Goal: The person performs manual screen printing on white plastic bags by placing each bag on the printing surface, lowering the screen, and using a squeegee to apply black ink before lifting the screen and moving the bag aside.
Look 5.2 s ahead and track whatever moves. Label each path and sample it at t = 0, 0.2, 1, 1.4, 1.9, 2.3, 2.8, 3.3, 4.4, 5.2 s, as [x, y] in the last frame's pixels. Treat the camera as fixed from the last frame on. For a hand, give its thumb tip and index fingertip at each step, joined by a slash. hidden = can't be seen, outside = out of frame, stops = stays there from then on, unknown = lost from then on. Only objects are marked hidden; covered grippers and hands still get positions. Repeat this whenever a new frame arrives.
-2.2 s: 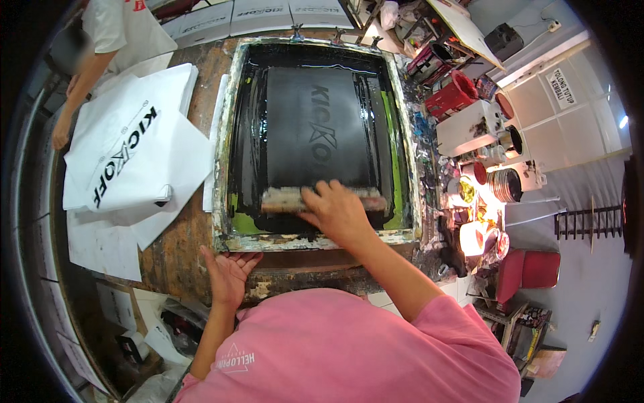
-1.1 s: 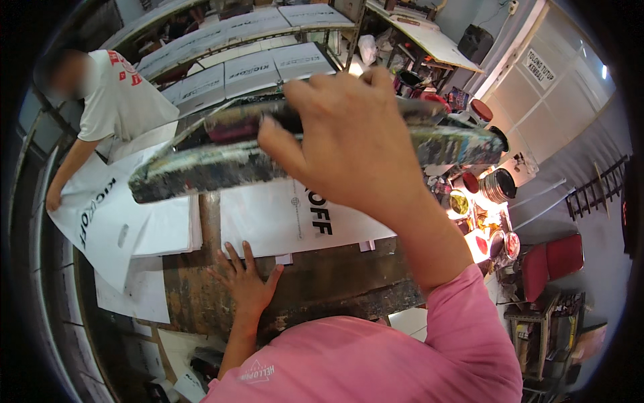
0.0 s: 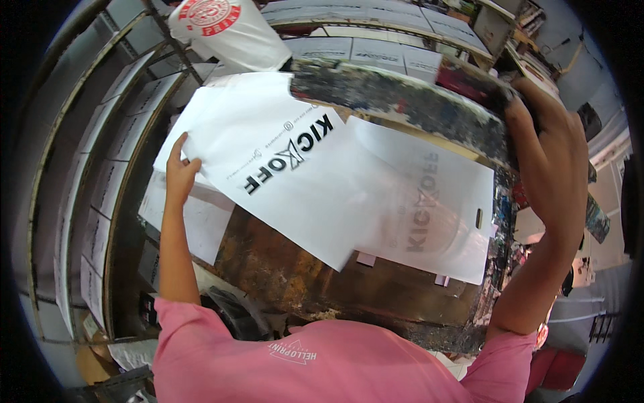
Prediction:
wooden squeegee: [508, 101] [497, 112] [524, 154] [432, 256] [410, 243] [426, 147] [417, 271] [489, 197] [520, 109] [432, 247]
hinged screen printing frame: [443, 111] [443, 122] [461, 124] [433, 197] [416, 198] [416, 198] [416, 198] [440, 168] [444, 111] [421, 196]
white plastic KICKOFF bag: [277, 166] [259, 145] [249, 146] [249, 146] [249, 146] [249, 146] [249, 146] [249, 146] hidden hidden
white plastic KICKOFF bag: [418, 201] [418, 201] [418, 201] [418, 201] [418, 201] [418, 201] [418, 201] [418, 201] [340, 193] [246, 161]
left hand: [196, 164]/[188, 135] [185, 149]/[177, 129] [397, 281]/[403, 238] [247, 241]/[316, 232] [279, 262]/[320, 267] [277, 270]/[318, 269] [277, 267]/[319, 266] [356, 277]/[338, 219] [240, 186]/[229, 159] [283, 260]/[322, 252]
right hand: [515, 100]/[521, 90] [505, 115]/[513, 105] [505, 127]/[510, 124] [412, 257]/[426, 235] [390, 252]/[399, 233] [409, 148]/[416, 140] [397, 274]/[408, 262] [463, 194]/[486, 192] [509, 108]/[521, 94] [430, 259]/[423, 239]

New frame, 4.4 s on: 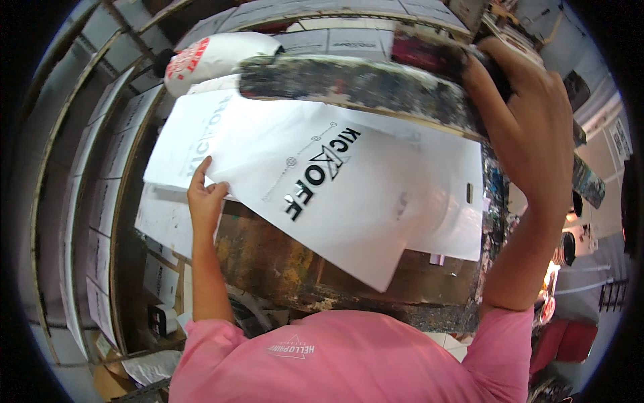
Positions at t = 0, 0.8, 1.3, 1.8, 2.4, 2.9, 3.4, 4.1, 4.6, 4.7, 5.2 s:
wooden squeegee: [483, 69] [419, 226] [413, 115] [405, 199] [401, 258] [448, 170] [457, 137] [465, 88] [452, 159] [431, 209] [394, 259]
hinged screen printing frame: [413, 86] [402, 176] [400, 181] [400, 181] [400, 181] [409, 146] [410, 73] [409, 105] [414, 133] [407, 160] [398, 181]
white plastic KICKOFF bag: [322, 181] [230, 162] [230, 162] [230, 162] [230, 162] [230, 162] hidden hidden hidden hidden hidden
white plastic KICKOFF bag: [443, 191] [443, 191] [443, 191] [443, 191] [443, 191] [443, 191] [403, 187] [290, 175] [234, 152] stops
left hand: [225, 186]/[212, 161] [271, 253]/[310, 242] [286, 258]/[314, 253] [270, 253]/[314, 253] [269, 250]/[317, 247] [350, 243]/[328, 198] [365, 225]/[342, 188] [197, 175]/[189, 154] [289, 248]/[299, 175] [243, 244]/[311, 213] [288, 253]/[318, 255]
right hand: [468, 67]/[483, 53] [418, 238]/[409, 218] [400, 117]/[398, 106] [391, 207]/[394, 190] [383, 267]/[394, 252] [429, 176]/[453, 168] [464, 58]/[484, 97] [456, 84]/[480, 82] [435, 163]/[467, 113] [411, 222]/[433, 176] [379, 271]/[383, 249]

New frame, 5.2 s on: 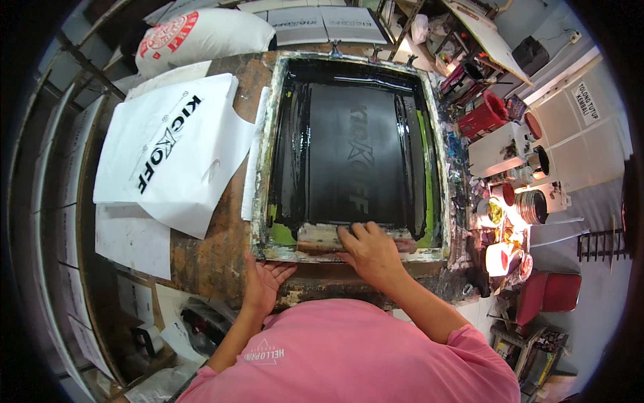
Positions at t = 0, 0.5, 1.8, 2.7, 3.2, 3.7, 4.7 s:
wooden squeegee: [355, 240] [357, 109] [438, 76] [450, 17] [437, 80] [367, 136] [362, 229]
hinged screen printing frame: [352, 156] [352, 156] [375, 107] [366, 50] [379, 97] [351, 157] [351, 157]
white plastic KICKOFF bag: [349, 187] [349, 187] [349, 187] [267, 164] [179, 154] stops
left hand: [243, 250]/[276, 246] [242, 259]/[273, 249] [308, 237]/[271, 202] [166, 182]/[152, 162] [205, 178]/[191, 134] [239, 247]/[272, 242] [240, 247]/[272, 242]
right hand: [342, 254]/[342, 231] [343, 115]/[347, 103] [407, 72]/[433, 48] [435, 9]/[447, 10] [410, 76]/[449, 26] [360, 144]/[353, 126] [347, 237]/[352, 221]

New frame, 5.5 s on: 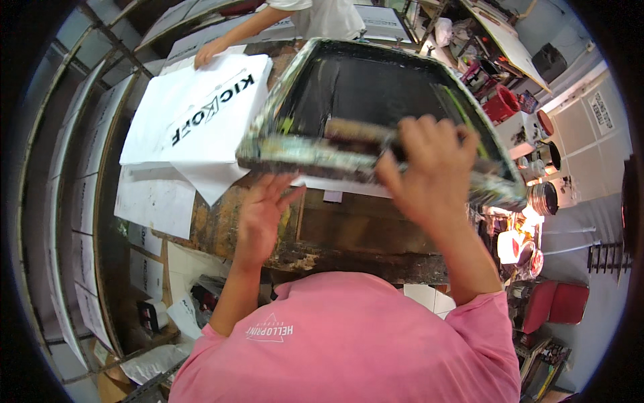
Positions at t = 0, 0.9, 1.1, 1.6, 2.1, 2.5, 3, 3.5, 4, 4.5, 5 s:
wooden squeegee: [408, 144] [433, 1] [429, 5] [424, 15] [410, 153] [377, 213] [376, 105] [390, 137] [398, 163] [418, 72] [417, 53]
hinged screen printing frame: [374, 109] [386, 37] [384, 40] [383, 52] [382, 111] [374, 131] [374, 131] [374, 131] [386, 111] [393, 74] [383, 69]
white plastic KICKOFF bag: hidden [382, 119] [348, 126] [208, 131] [209, 110] stops
left hand: [252, 214]/[280, 172] [313, 130]/[299, 110] [254, 139]/[240, 119] [135, 135]/[124, 118] [218, 181]/[282, 159] [259, 206]/[297, 212] [256, 217]/[296, 217] [259, 214]/[300, 210] [207, 212]/[283, 181] [330, 205]/[298, 171] [321, 139]/[310, 133]
right hand: [387, 152]/[406, 135] outside [428, 0]/[438, 0] [423, 12]/[435, 3] [387, 161]/[403, 123] [360, 226]/[364, 206] [361, 110]/[367, 100] [372, 139]/[381, 135] [381, 174]/[398, 149] [403, 77]/[425, 62] [405, 61]/[429, 49]

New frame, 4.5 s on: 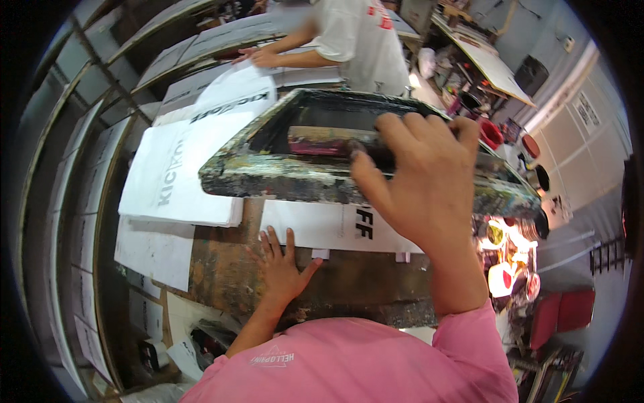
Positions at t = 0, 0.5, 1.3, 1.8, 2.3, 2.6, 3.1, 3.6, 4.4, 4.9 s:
wooden squeegee: [382, 147] [379, 128] [382, 150] [381, 134] [384, 164] [370, 225] [365, 123] [364, 205] [370, 252] [365, 123]
hinged screen printing frame: [364, 141] [354, 137] [349, 141] [354, 142] [360, 160] [357, 189] [354, 187] [354, 187] [357, 186] [348, 140]
white plastic KICKOFF bag: [342, 224] [330, 205] [214, 177] [191, 167] stops
left hand: [319, 261]/[286, 230] [304, 204]/[293, 198] [151, 179]/[148, 161] [292, 229]/[289, 204] [242, 274]/[271, 211] [236, 266]/[280, 262] [252, 269]/[286, 267] [250, 269]/[286, 265] [222, 271]/[275, 260] [317, 262]/[288, 227]
right hand: [368, 155]/[389, 134] [368, 140]/[392, 121] [373, 167]/[391, 138] [371, 142]/[396, 123] [360, 174]/[389, 137] [364, 229]/[358, 211] [353, 128]/[354, 116] [352, 214]/[354, 196] [349, 259]/[360, 239] [354, 114]/[390, 123]

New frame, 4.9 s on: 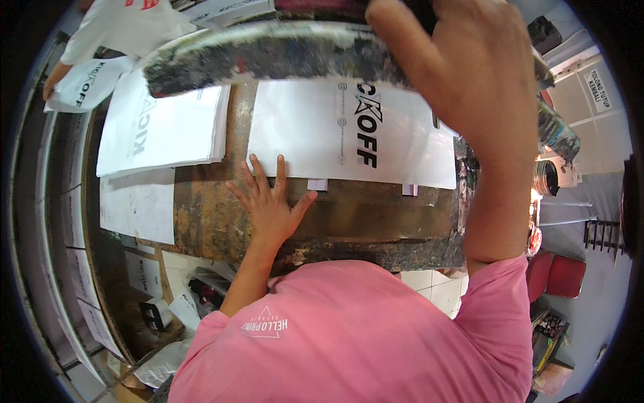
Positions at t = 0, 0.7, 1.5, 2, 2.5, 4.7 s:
wooden squeegee: [392, 10] outside outside [371, 184] [364, 135] hidden
hinged screen printing frame: [352, 50] [360, 30] [357, 28] [351, 107] [349, 101] hidden
white plastic KICKOFF bag: [350, 129] [350, 113] [187, 118] [183, 120] [183, 120] hidden
white plastic KICKOFF bag: hidden [346, 147] [346, 147] hidden hidden [366, 98]
left hand: [314, 195]/[279, 156] [260, 133]/[242, 115] [118, 120]/[102, 110] [231, 204]/[274, 190] [255, 209]/[282, 206] [283, 119]/[265, 99]
right hand: outside/[424, 18] outside outside [362, 199]/[364, 175] [356, 145]/[353, 123] unknown

